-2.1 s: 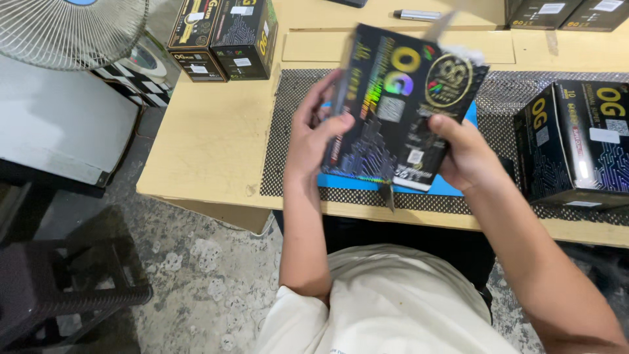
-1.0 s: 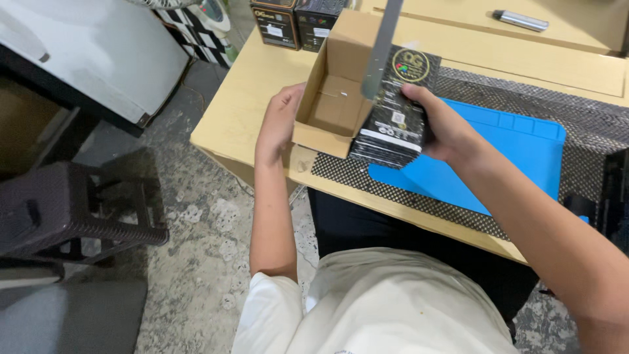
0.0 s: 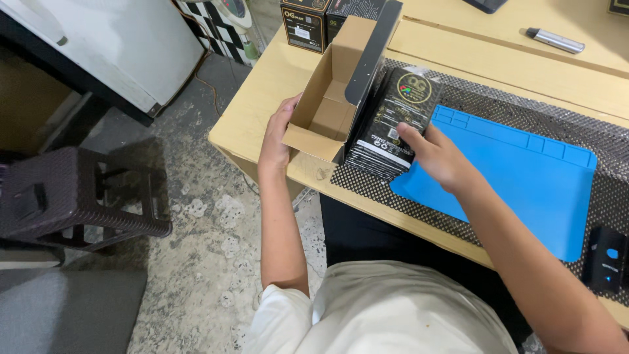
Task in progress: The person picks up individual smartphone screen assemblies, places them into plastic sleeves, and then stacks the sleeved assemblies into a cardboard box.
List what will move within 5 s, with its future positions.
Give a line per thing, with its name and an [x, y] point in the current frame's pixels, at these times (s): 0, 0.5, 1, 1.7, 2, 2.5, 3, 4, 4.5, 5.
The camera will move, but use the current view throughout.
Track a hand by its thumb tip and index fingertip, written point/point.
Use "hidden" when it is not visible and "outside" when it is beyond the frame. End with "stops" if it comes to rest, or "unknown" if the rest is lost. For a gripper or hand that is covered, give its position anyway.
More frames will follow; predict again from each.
black OG screen sleeve: hidden hidden [407, 111] [608, 166] [555, 225] [561, 216] [573, 211] [580, 189] stops
clear plastic sleeve: hidden hidden hidden [624, 104] [588, 230] [582, 233] [628, 269] [560, 255] [582, 200] [579, 195]
smartphone screen assembly with printed film: hidden hidden hidden hidden hidden hidden [610, 261] [552, 258] [563, 211] [568, 202]
left hand: [291, 107]/[309, 93] [267, 116]/[277, 95] [444, 234]/[439, 229] [471, 206]/[478, 167] [454, 201]/[486, 184] [495, 233]/[510, 169] [483, 221]/[503, 168] [504, 237]/[516, 197] [496, 204]/[519, 199] [516, 239]/[521, 222]
right hand: [394, 122]/[419, 123] [392, 132]/[427, 115] [404, 138]/[416, 158] [512, 208]/[542, 182] [553, 236]/[549, 222] [578, 235]/[555, 239] outside outside [603, 213]/[601, 194] [574, 201]/[589, 192]

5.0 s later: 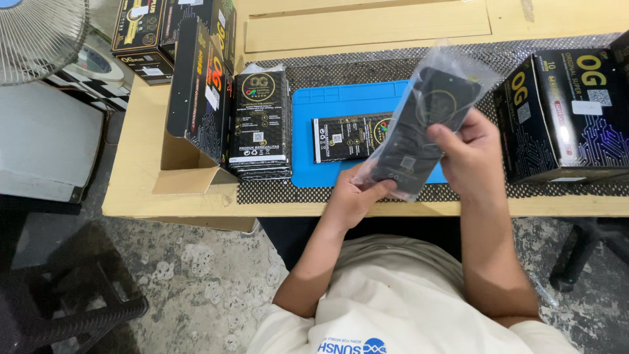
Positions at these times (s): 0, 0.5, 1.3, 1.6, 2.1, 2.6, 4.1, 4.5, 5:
clear plastic sleeve: [428, 123] [416, 148] [413, 141] [391, 130] [372, 137] [369, 135] [344, 141] stops
smartphone screen assembly with printed film: [423, 133] [431, 141] [507, 144] [555, 121] [423, 121] [420, 111] [366, 114] [356, 109] [350, 104]
small black barcode scanner: [479, 168] [479, 168] [479, 168] [479, 168] [479, 168] [479, 168] [478, 161] [462, 159] [365, 139]
left hand: [397, 184]/[396, 166] [389, 183]/[392, 158] [348, 149]/[346, 118] [335, 139]/[326, 113] [338, 137]/[325, 124] [373, 152]/[376, 147] [338, 147]/[337, 131] [329, 142]/[329, 123] [332, 134]/[328, 126]
right hand: [427, 129]/[437, 116] [457, 148]/[465, 146] [559, 150]/[535, 161] [628, 167]/[597, 134] [452, 139]/[444, 135] [450, 125]/[438, 123] [460, 184]/[479, 149] [478, 176]/[468, 151] [369, 141]/[366, 122]

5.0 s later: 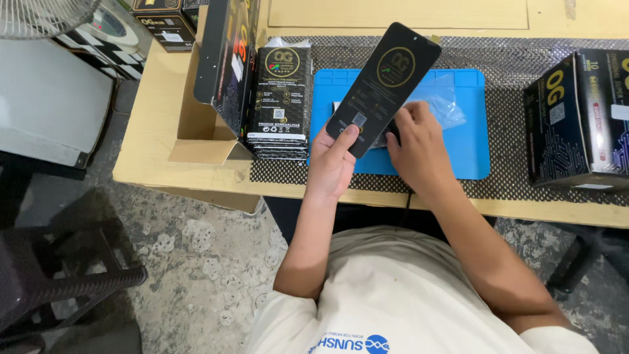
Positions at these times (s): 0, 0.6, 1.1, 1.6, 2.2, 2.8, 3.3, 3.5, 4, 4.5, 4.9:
smartphone screen assembly with printed film: [383, 89] [432, 114] [428, 114] [422, 107] [420, 111] [448, 126] [433, 129] [430, 132] [434, 137] stops
small black barcode scanner: [395, 128] [402, 109] stops
left hand: [360, 120]/[357, 112] [414, 170]/[418, 147] [413, 178]/[412, 165] [417, 176]/[410, 167] [407, 175]/[403, 149] [397, 177]/[397, 154] [377, 152]/[375, 127] [373, 154]/[371, 130] stops
right hand: [394, 132]/[393, 111] [483, 58]/[481, 55] [450, 67]/[455, 72] [419, 220]/[422, 222] [527, 237]/[523, 243] [531, 151]/[536, 149] [501, 171]/[505, 171] [497, 172]/[499, 172] [497, 177]/[500, 178] [497, 182]/[496, 181] [496, 181]/[496, 182]

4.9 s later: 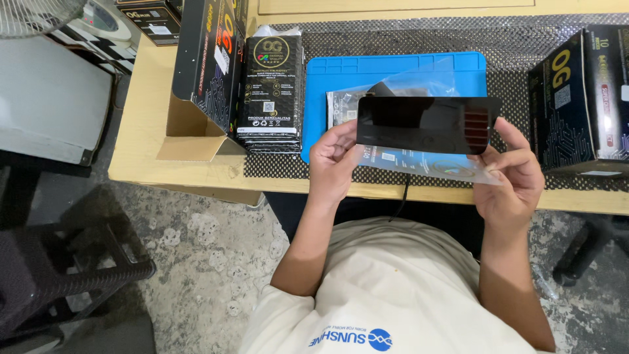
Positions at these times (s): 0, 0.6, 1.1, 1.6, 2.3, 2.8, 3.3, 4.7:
smartphone screen assembly with printed film: [427, 124] [427, 124] [429, 131] [429, 133] [422, 133] [417, 145] [416, 150] [451, 94]
left hand: [365, 144]/[360, 120] [366, 140]/[361, 120] [364, 142]/[359, 122] [364, 138]/[360, 121] [363, 148]/[365, 118] [355, 137]/[362, 128] [354, 136]/[357, 132] [364, 79]/[361, 81]
right hand: [494, 167]/[494, 168] [493, 171]/[493, 170] [489, 181]/[487, 181] [483, 193]/[482, 187] [497, 151]/[507, 148] [484, 161]/[489, 154] [482, 165]/[485, 163] [576, 49]/[582, 48]

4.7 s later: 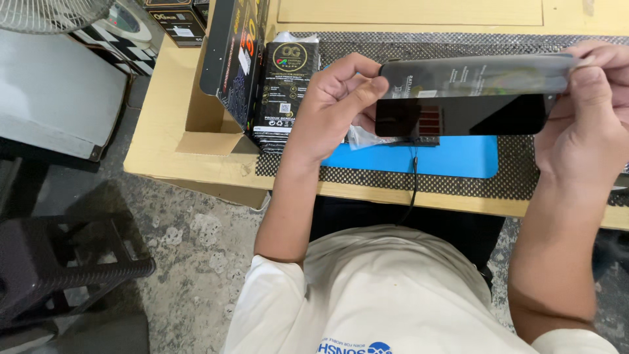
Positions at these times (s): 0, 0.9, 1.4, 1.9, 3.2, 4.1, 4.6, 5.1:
smartphone screen assembly with printed film: [464, 103] [477, 119] [478, 153] [466, 120] [448, 98] [442, 103] [446, 111] [451, 112]
left hand: [384, 84]/[380, 87] [394, 106]/[394, 98] [407, 133]/[403, 128] [383, 116]/[384, 114] [388, 138]/[386, 127] [422, 161]/[414, 138] [422, 163]/[417, 141] [425, 166]/[421, 141]
right hand: [584, 66]/[590, 66] [606, 64]/[609, 63] [613, 89]/[611, 90] unknown

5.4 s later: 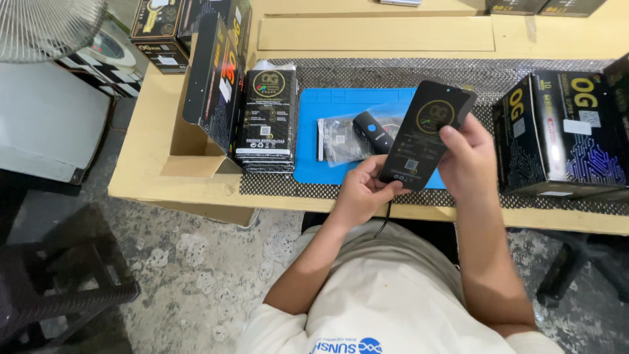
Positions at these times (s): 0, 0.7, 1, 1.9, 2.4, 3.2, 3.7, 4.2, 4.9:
smartphone screen assembly with printed film: [427, 136] [430, 137] [430, 137] [433, 138] [431, 136] [431, 137] [416, 126] [415, 108] [411, 97]
left hand: [403, 182]/[398, 157] [404, 184]/[406, 163] [404, 184]/[406, 162] [404, 184]/[407, 161] [402, 183]/[405, 161] [405, 182]/[404, 163] [401, 174]/[396, 150] [417, 169]/[405, 137] [385, 148]/[381, 115]
right hand: [441, 131]/[441, 110] [474, 109]/[456, 126] [481, 97]/[458, 115] [486, 105]/[460, 104] [475, 105]/[467, 110] [481, 103]/[462, 88] [482, 105]/[462, 75] [394, 188]/[432, 128] [424, 151]/[459, 106]

